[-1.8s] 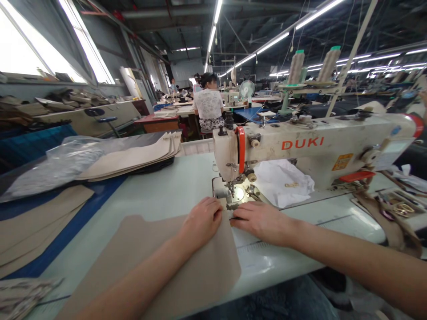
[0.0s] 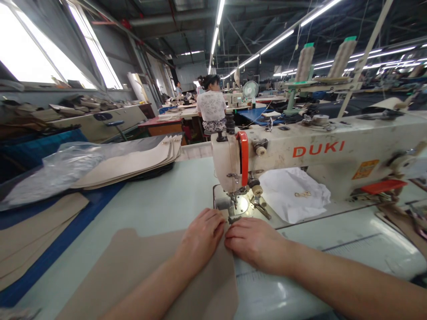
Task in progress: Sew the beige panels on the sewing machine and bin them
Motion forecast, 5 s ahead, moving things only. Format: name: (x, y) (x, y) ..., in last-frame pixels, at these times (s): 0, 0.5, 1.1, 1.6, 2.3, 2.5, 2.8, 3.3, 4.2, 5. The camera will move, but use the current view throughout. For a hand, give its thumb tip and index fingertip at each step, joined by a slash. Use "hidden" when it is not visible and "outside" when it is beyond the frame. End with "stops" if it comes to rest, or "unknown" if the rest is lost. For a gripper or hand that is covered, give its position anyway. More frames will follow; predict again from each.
beige fabric panel: (157, 276) (158, 273) (157, 274) (155, 282) (164, 270) (172, 260) (174, 250) (176, 247) (172, 255) (181, 236)
small beige tab with gold ring: (224, 215) (224, 215) (224, 214) (224, 215) (233, 209) (234, 207) (234, 203) (234, 202) (233, 207) (233, 204)
left hand: (223, 221)/(226, 228) (224, 221)/(227, 228) (224, 222)/(226, 229) (222, 223)/(226, 229) (230, 219)/(237, 220) (233, 212)/(239, 213) (232, 208)/(237, 209) (231, 207)/(237, 207) (230, 214)/(237, 210) (229, 211)/(235, 206)
right hand: (228, 251)/(228, 250) (228, 250)/(228, 250) (228, 248)/(228, 247) (230, 241)/(230, 240) (237, 233)/(238, 231) (240, 225)/(239, 225) (240, 221)/(238, 221) (240, 220)/(238, 220) (239, 229)/(237, 227) (236, 222)/(235, 221)

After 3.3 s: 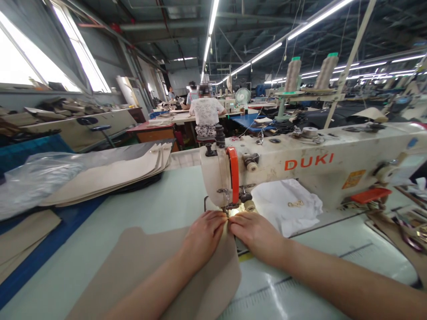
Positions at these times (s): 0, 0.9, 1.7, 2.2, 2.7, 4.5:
beige fabric panel: (162, 274) (157, 284) (168, 260) (165, 268) (146, 292) outside
small beige tab with gold ring: (227, 216) (225, 222) (225, 218) (225, 219) (220, 226) hidden
left hand: (223, 222)/(229, 222) (223, 230)/(230, 224) (221, 226)/(228, 220) (221, 226)/(229, 220) (216, 237)/(224, 228) outside
right hand: (233, 236)/(231, 235) (232, 246)/(230, 244) (229, 239)/(227, 237) (230, 239)/(228, 239) (226, 252)/(225, 252) (228, 264)/(224, 271)

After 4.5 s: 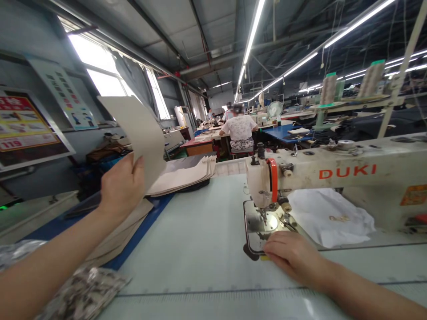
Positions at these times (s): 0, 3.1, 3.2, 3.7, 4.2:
beige fabric panel: (117, 229) (105, 247) (120, 253) (190, 304) (204, 272)
left hand: (142, 157)/(143, 151) (159, 234)/(170, 225) (173, 244)/(185, 232) (252, 313)/(261, 308) (233, 282)/(234, 250)

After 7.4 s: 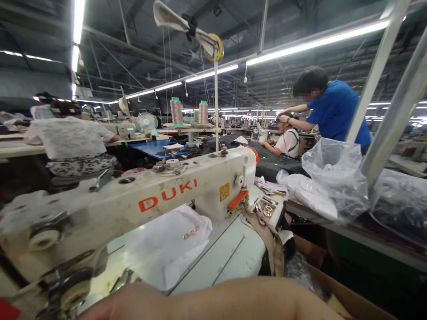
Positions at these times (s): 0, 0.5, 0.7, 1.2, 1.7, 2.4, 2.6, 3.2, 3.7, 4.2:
small beige tab with gold ring: hidden hidden hidden hidden hidden (131, 310) outside outside outside outside

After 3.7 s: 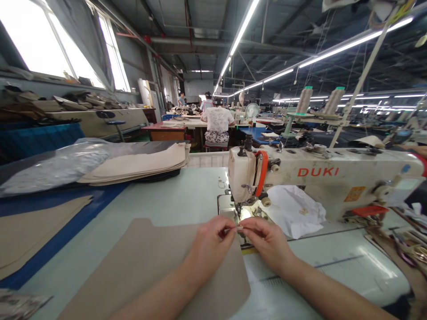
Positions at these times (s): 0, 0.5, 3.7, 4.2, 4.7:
beige fabric panel: (162, 268) (161, 269) hidden hidden (188, 245)

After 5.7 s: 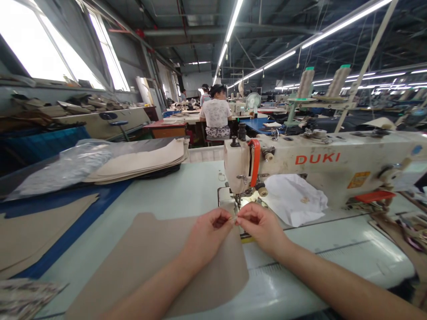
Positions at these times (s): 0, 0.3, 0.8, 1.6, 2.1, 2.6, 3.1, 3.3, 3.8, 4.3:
beige fabric panel: (165, 262) (165, 263) (164, 263) (165, 263) (165, 264) (164, 262) (158, 279) (156, 281) (161, 279) (163, 277)
small beige tab with gold ring: (236, 220) (235, 219) (235, 219) (235, 220) (234, 222) (237, 219) (227, 219) (227, 221) (232, 214) (233, 217)
left hand: (234, 222)/(232, 225) (235, 221)/(234, 224) (230, 222)/(232, 224) (235, 222)/(235, 227) (233, 223)/(234, 230) (220, 219)/(224, 211) (218, 232)/(224, 222) (219, 231)/(226, 223) (228, 224)/(233, 233) (227, 224)/(231, 232)
right hand: (238, 220)/(239, 220) (238, 221)/(237, 225) (241, 221)/(240, 226) (237, 222)/(237, 226) (238, 224)/(237, 228) (242, 221)/(242, 224) (232, 223)/(234, 226) (232, 225)/(234, 228) (235, 223)/(236, 228) (242, 226)/(239, 232)

